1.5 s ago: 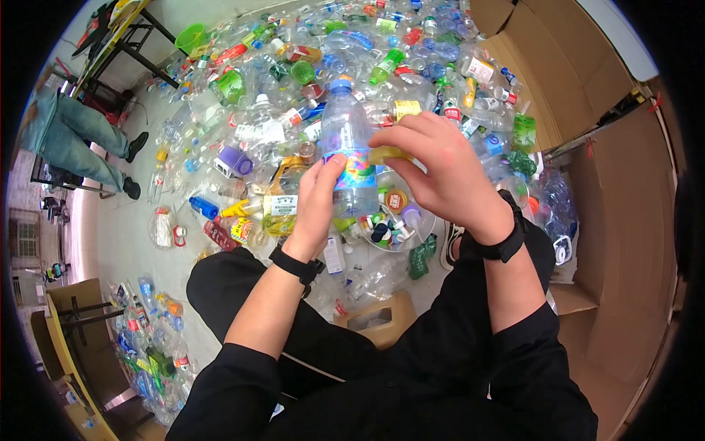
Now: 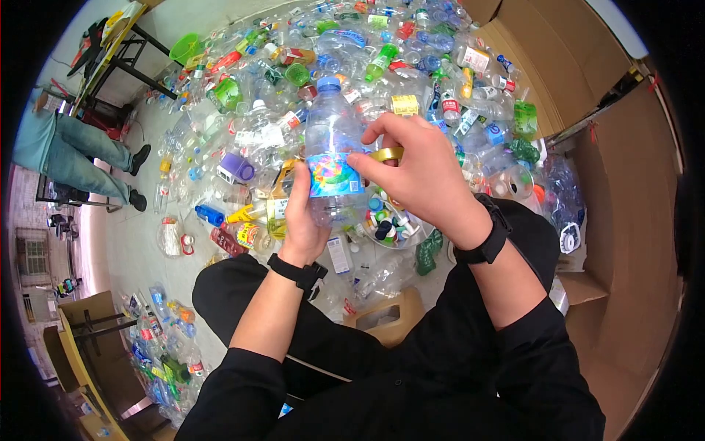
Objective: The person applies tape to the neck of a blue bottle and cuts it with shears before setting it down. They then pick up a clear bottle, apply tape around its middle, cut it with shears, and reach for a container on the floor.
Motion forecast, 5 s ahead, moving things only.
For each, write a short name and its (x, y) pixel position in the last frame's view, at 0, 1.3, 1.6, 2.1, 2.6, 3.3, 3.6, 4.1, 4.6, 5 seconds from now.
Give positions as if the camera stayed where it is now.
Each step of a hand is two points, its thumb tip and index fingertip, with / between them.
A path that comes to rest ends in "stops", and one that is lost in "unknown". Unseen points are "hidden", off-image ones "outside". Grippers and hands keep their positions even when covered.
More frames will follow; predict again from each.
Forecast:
clear plastic bottle with blue cap and colorful blue label: (334, 157) (330, 152) (312, 149) (296, 146) (306, 147) (286, 147) (290, 146) (295, 144) (301, 144) (301, 145)
yellowish roll of clear tape: (387, 155) (385, 154) (360, 138) (346, 131) (362, 139) (332, 125) (341, 132) (346, 149) (354, 144) (355, 143)
small black thread snips: hidden hidden hidden (343, 167) (355, 171) (375, 177) (355, 167) (354, 166) (356, 163) (353, 160)
left hand: (301, 160)/(343, 157) (292, 161)/(344, 150) (277, 154)/(332, 140) (256, 158)/(311, 134) (261, 159)/(325, 140) (265, 159)/(310, 137) (273, 159)/(318, 127) (284, 159)/(323, 129) (298, 167)/(311, 136) (296, 166)/(313, 134)
right hand: (359, 162)/(379, 149) (356, 154)/(366, 144) (386, 117)/(386, 113) (340, 185)/(331, 186) (356, 168)/(343, 176) (388, 149)/(362, 184) (370, 156)/(363, 200) (367, 156)/(365, 197) (369, 151)/(368, 197) (363, 157)/(368, 197)

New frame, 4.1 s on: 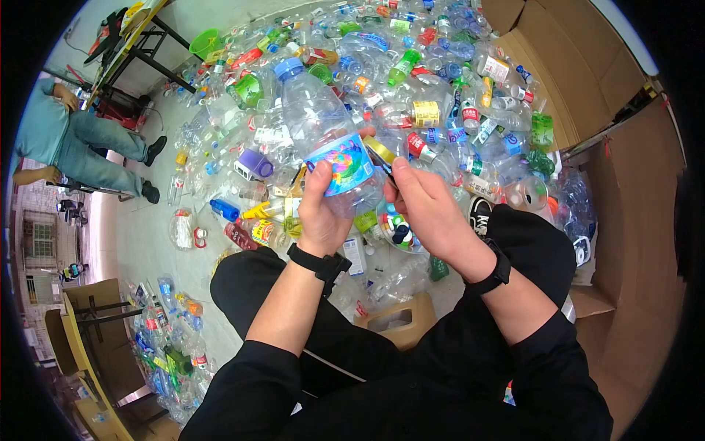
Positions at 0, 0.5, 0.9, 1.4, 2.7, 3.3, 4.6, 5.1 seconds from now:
clear plastic bottle with blue cap and colorful blue label: (329, 143) (334, 144) (334, 144) (323, 144) (329, 148) (332, 147) (336, 144) (367, 146)
yellowish roll of clear tape: (380, 151) (387, 147) (388, 146) (382, 142) (386, 148) (387, 148) (399, 152) (399, 166)
small black thread snips: (386, 169) (389, 166) (385, 163) (439, 145) (439, 142) (447, 140) (447, 151) (430, 173)
left hand: (321, 157)/(356, 130) (332, 166)/(342, 136) (331, 165)/(344, 134) (307, 157)/(346, 132) (313, 161)/(360, 135) (324, 165)/(355, 134) (312, 143)/(350, 138) (352, 147)/(354, 132)
right hand: (400, 160)/(394, 200) (402, 155)/(398, 199) (396, 160)/(397, 200) (415, 141)/(426, 177) (402, 153)/(406, 141) (405, 147)/(409, 143) (405, 152)/(403, 123) (399, 171)/(397, 155)

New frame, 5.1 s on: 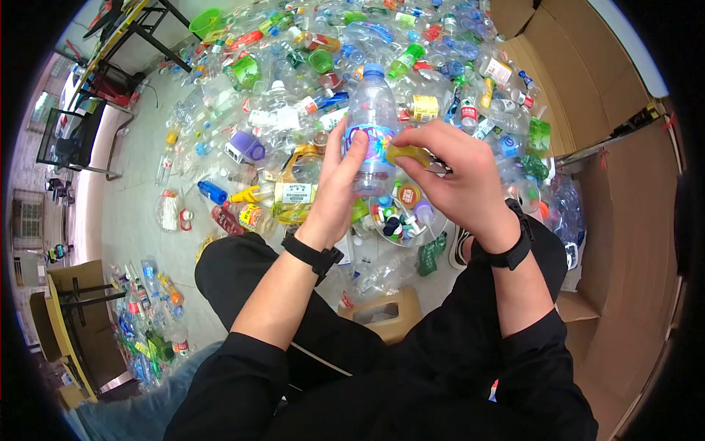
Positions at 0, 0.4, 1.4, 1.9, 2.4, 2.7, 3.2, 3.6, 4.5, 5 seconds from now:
clear plastic bottle with blue cap and colorful blue label: (371, 132) (370, 132) (353, 123) (363, 128) (342, 122) (330, 120) (337, 119) stops
yellowish roll of clear tape: (407, 154) (404, 155) (401, 153) (414, 157) (394, 135) (381, 130) (391, 132) stops
small black thread snips: (438, 164) (435, 169) (436, 162) (436, 136) (420, 153) (410, 164) (388, 157) (386, 153) stops
left hand: (357, 132)/(358, 117) (375, 149)/(357, 121) (318, 133)/(362, 127) (328, 142)/(380, 133) (310, 134)/(359, 122) (307, 134)/(347, 119) (320, 136)/(351, 114) (331, 140)/(352, 119) (323, 141)/(357, 120) (329, 140)/(348, 117)
right hand: (406, 160)/(406, 143) (405, 164)/(402, 144) (400, 156)/(396, 139) (400, 153)/(413, 152) (441, 113)/(425, 123) (417, 135)/(395, 178) (400, 148)/(398, 196) (399, 144)/(393, 192) (392, 152)/(395, 194) (394, 151)/(393, 197)

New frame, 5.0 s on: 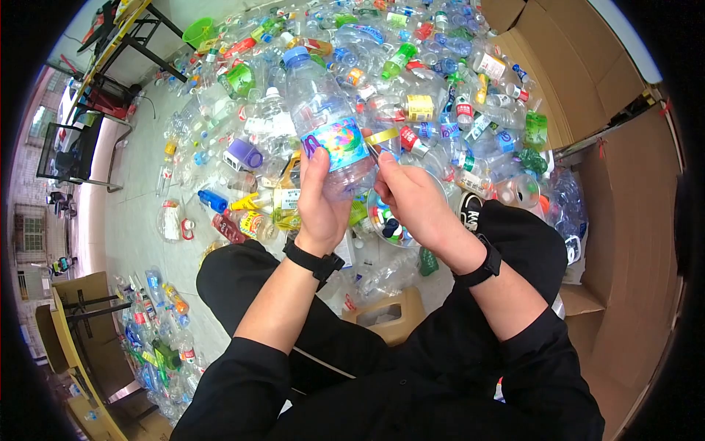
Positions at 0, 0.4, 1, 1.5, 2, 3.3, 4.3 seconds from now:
clear plastic bottle with blue cap and colorful blue label: (329, 127) (332, 128) (332, 130) (322, 128) (342, 132) (331, 130) (339, 136)
yellowish roll of clear tape: (382, 137) (387, 141) (386, 143) (377, 137) (401, 149) (411, 120) (386, 143)
small black thread snips: (373, 152) (377, 154) (376, 157) (419, 158) (429, 131) (456, 114) (421, 131)
left hand: (318, 146)/(338, 122) (330, 152)/(337, 121) (327, 154)/(338, 127) (301, 144)/(342, 124) (320, 149)/(365, 130) (288, 145)/(349, 129) (290, 156)/(362, 137)
right hand: (385, 153)/(386, 200) (388, 156)/(384, 194) (383, 154)/(392, 199) (382, 152)/(407, 182) (387, 153)/(421, 153) (413, 123)/(418, 111) (396, 143)/(389, 144)

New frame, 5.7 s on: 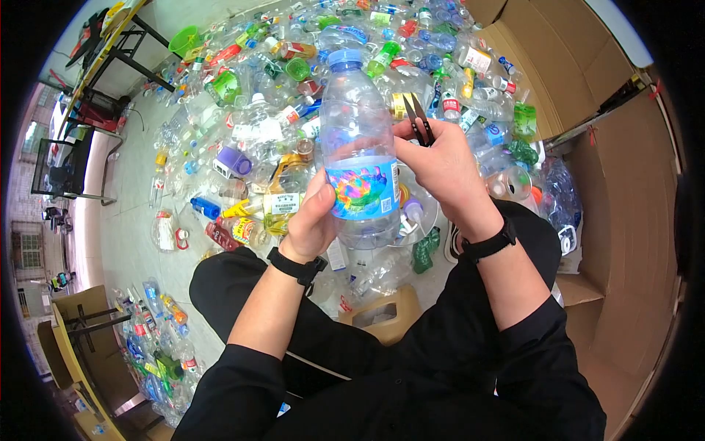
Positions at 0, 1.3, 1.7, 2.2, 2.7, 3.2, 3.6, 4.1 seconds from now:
clear plastic bottle with blue cap and colorful blue label: (359, 158) (430, 58) (414, 64) (423, 62) (426, 63) (376, 225) outside hidden
yellowish roll of clear tape: hidden (332, 147) (336, 152) (340, 150) (339, 153) (317, 156) (338, 156) (396, 169)
left hand: (330, 189)/(368, 147) (317, 158)/(330, 123) (320, 158)/(333, 126) (327, 161)/(338, 128) (325, 156)/(339, 131) (293, 149)/(316, 134) (320, 168)/(337, 141) (387, 177)/(389, 150)
right hand: (390, 142)/(389, 144) (475, 85)/(450, 88) (450, 75)/(432, 87) (463, 70)/(438, 80) (467, 72)/(442, 81) (382, 239)/(407, 221) (508, 83)/(491, 85) (616, 277)/(606, 297)

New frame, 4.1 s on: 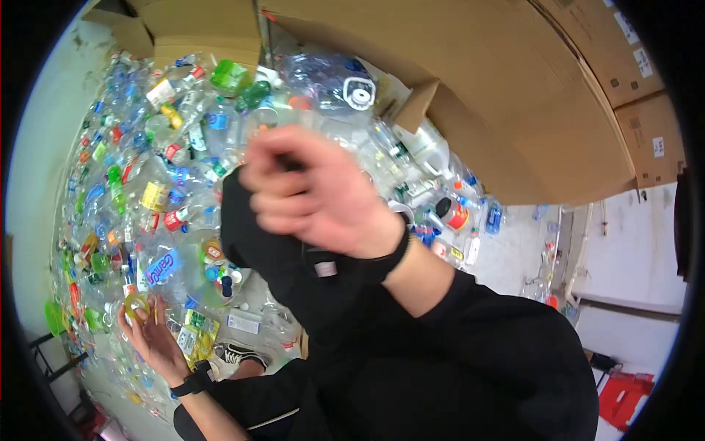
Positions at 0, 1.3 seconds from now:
yellowish roll of clear tape: (136, 305) (160, 303)
left hand: (134, 321)/(124, 302) (146, 305)/(149, 288)
right hand: (268, 135)/(283, 170) (425, 255)/(436, 251)

